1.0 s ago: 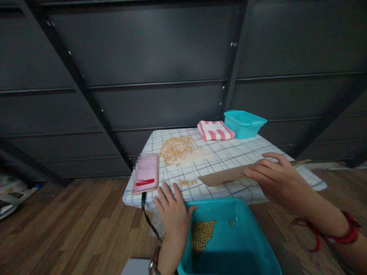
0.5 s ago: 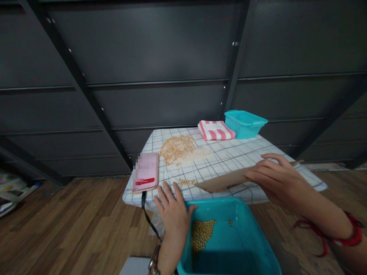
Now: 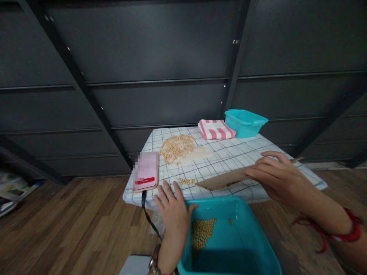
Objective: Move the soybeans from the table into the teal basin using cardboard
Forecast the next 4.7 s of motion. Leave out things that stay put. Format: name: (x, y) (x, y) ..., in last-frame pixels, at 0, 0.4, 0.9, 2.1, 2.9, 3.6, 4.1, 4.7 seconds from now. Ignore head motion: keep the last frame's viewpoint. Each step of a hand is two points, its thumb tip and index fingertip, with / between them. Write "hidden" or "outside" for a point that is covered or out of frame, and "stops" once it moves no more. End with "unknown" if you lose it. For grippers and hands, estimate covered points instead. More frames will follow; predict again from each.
brown cardboard piece: (239, 175) (238, 172) (238, 172) (240, 179) (232, 172) (237, 180) (240, 176) (237, 178)
right hand: (260, 172)/(245, 177) (260, 171)/(244, 175) (258, 171)/(241, 175) (262, 178)/(246, 185) (250, 171)/(237, 175) (259, 178)/(244, 181) (258, 176)/(245, 179) (254, 180)/(242, 183)

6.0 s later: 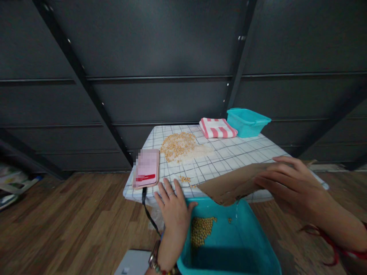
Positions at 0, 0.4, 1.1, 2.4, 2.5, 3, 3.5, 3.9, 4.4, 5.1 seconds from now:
brown cardboard piece: (245, 180) (245, 178) (244, 176) (242, 180) (243, 181) (244, 177) (243, 170) (244, 177) (238, 179) (242, 177)
right hand: (274, 183)/(252, 185) (273, 181)/(251, 182) (268, 181)/(250, 181) (267, 183)/(245, 185) (266, 183)/(243, 186) (266, 179)/(244, 182) (266, 173)/(247, 176) (268, 178)/(249, 181) (260, 179)/(245, 182) (269, 175)/(253, 179)

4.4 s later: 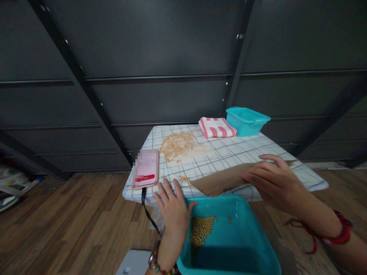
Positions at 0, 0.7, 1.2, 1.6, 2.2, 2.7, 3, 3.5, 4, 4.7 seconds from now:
brown cardboard piece: (235, 177) (239, 176) (235, 168) (233, 175) (222, 169) (227, 174) (224, 172) (228, 175) (236, 177) (241, 178)
right hand: (256, 177)/(242, 180) (266, 173)/(250, 178) (254, 167)/(241, 170) (251, 175)/(239, 178) (242, 169)/(230, 172) (249, 173)/(235, 177) (249, 169)/(235, 172) (247, 173)/(235, 177) (258, 174)/(244, 178) (268, 179)/(251, 182)

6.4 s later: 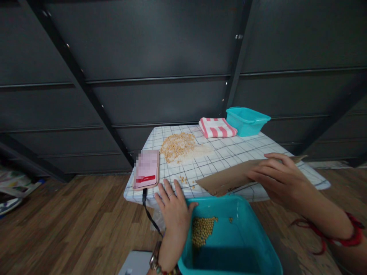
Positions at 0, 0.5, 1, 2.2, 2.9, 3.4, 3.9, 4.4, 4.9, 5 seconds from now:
brown cardboard piece: (241, 174) (238, 180) (237, 181) (239, 179) (243, 185) (234, 170) (231, 174) (231, 174) (228, 169) (224, 169)
right hand: (263, 176)/(243, 179) (261, 180)/(245, 184) (263, 180)/(246, 184) (262, 178)/(247, 181) (266, 181)/(252, 184) (252, 171)/(238, 175) (249, 174)/(236, 177) (249, 175)/(237, 179) (245, 169)/(231, 171) (242, 169)/(229, 172)

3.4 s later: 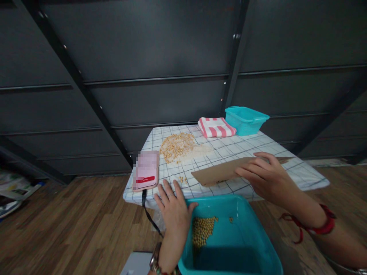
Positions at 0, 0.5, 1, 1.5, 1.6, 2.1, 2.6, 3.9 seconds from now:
brown cardboard piece: (233, 170) (230, 173) (229, 174) (226, 169) (223, 169) (222, 171) (221, 172) (227, 170)
right hand: (250, 171)/(237, 175) (248, 174)/(235, 177) (247, 175)/(235, 179) (244, 169)/(230, 171) (241, 169)/(228, 172) (235, 171)/(223, 175) (238, 169)/(226, 173) (244, 168)/(233, 172)

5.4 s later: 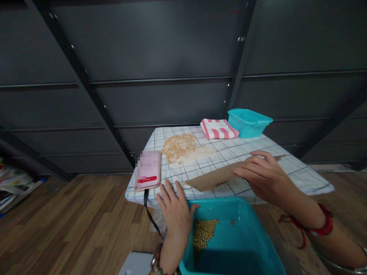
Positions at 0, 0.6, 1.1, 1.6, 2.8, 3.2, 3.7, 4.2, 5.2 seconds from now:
brown cardboard piece: (228, 173) (229, 176) (226, 174) hidden (220, 166) (215, 155) (212, 159) (208, 150) (208, 149)

